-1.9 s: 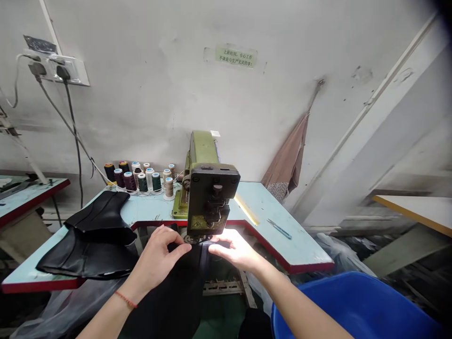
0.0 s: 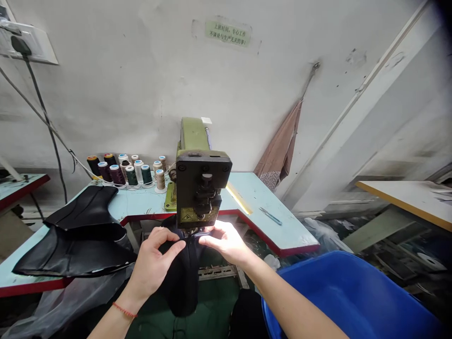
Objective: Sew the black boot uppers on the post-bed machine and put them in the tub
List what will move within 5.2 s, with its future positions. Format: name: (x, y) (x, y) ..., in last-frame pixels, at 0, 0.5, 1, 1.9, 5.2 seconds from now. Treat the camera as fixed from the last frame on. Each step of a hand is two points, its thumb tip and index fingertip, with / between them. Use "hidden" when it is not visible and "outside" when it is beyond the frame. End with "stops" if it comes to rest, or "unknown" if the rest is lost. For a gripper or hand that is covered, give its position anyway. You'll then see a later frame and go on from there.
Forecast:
black boot upper: (182, 268) (186, 280) (192, 281) (167, 283) hidden
stack of black boot uppers: (79, 235) (79, 235) (79, 235) (79, 235) (62, 262)
left hand: (182, 241)/(177, 246) (187, 243)/(183, 245) (187, 241)/(187, 245) (163, 292)/(154, 256) (73, 242)/(77, 233)
right hand: (198, 239)/(205, 239) (192, 240)/(196, 239) (198, 237)/(198, 231) (169, 282)/(172, 289) unknown

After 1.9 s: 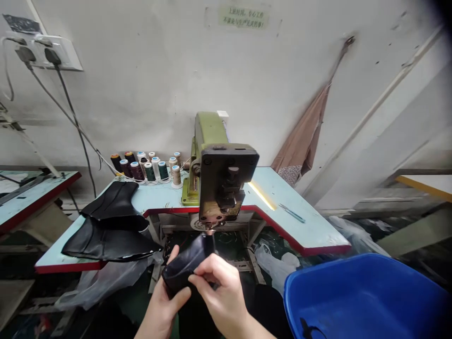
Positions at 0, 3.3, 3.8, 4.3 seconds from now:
stack of black boot uppers: (109, 226) (81, 251) (62, 254) hidden
left hand: (186, 281)/(175, 247) (105, 232)/(107, 224) (34, 232)/(39, 229) unknown

